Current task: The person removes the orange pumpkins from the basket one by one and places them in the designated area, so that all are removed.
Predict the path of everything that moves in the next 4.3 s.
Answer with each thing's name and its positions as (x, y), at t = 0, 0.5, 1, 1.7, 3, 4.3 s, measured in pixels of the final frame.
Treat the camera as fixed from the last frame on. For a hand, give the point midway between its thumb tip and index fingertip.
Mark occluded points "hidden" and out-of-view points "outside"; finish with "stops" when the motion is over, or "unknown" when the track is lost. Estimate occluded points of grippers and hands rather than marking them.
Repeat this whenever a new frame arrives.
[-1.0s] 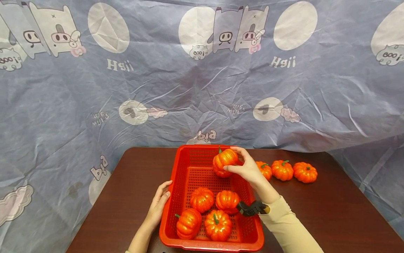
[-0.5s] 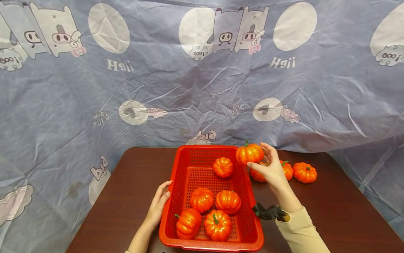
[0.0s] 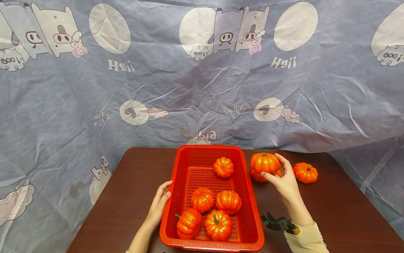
small orange pumpkin: (265, 164) (271, 176) (269, 188) (268, 191) stops
right hand: (273, 163) (280, 177) (277, 189) (277, 194) (264, 148) (225, 156)

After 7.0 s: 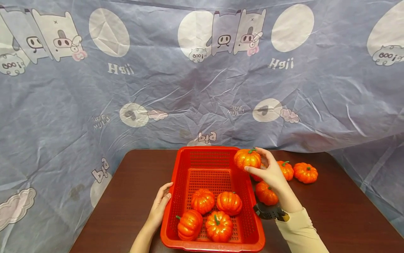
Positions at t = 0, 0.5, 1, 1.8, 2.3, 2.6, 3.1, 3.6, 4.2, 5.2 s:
small orange pumpkin: (247, 160) (274, 167) (288, 179) (293, 192) stops
right hand: (256, 158) (282, 165) (296, 178) (300, 191) (299, 192) (304, 187) (299, 167) (268, 159) (232, 178) (226, 198)

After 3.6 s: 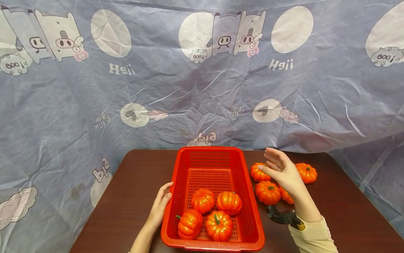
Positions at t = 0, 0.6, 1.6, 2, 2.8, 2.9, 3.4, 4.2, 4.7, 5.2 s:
small orange pumpkin: (229, 203) (229, 203) (227, 203) (227, 202) (229, 179) (234, 176) (266, 169) (315, 179) (328, 187) (327, 192)
right hand: (267, 158) (232, 177) (226, 197) (226, 198) (238, 172) (243, 169) (279, 164) (330, 176) (339, 185) (331, 188)

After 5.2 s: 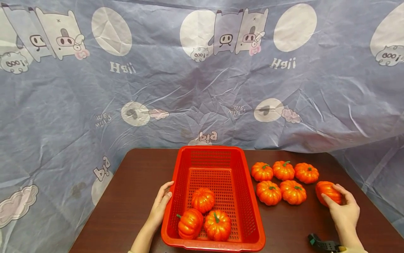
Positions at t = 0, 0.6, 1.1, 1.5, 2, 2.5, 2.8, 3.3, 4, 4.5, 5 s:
small orange pumpkin: (329, 193) (325, 194) (319, 193) stops
right hand: (333, 189) (330, 193) (330, 193) (335, 188) (314, 162) (268, 149) (242, 151) (215, 164) (205, 182) (205, 194) (207, 200)

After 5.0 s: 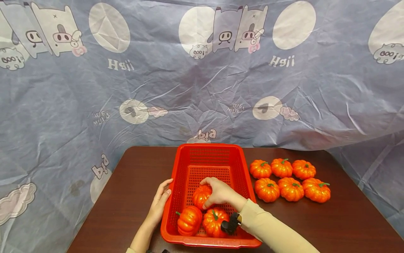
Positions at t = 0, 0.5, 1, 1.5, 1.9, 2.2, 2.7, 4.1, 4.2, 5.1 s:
small orange pumpkin: (203, 197) (203, 189) (212, 173) (232, 169) (246, 172) (258, 174) (272, 187) (275, 214) stops
right hand: (206, 197) (205, 187) (218, 172) (237, 166) (253, 172) (264, 171) (280, 186) (285, 216) (285, 216) (279, 190)

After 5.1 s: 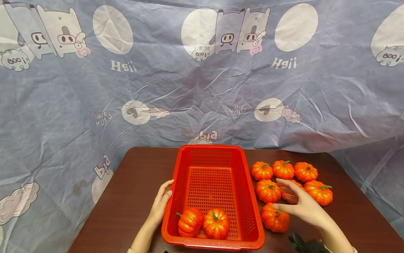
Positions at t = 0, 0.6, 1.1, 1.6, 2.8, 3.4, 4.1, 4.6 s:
small orange pumpkin: (190, 223) (190, 223) (190, 223) (190, 223) (190, 223) (192, 220) (206, 187) (238, 174)
right hand: (280, 192) (250, 177) (221, 177) (202, 185) (196, 211) (197, 212) (217, 179) (251, 169)

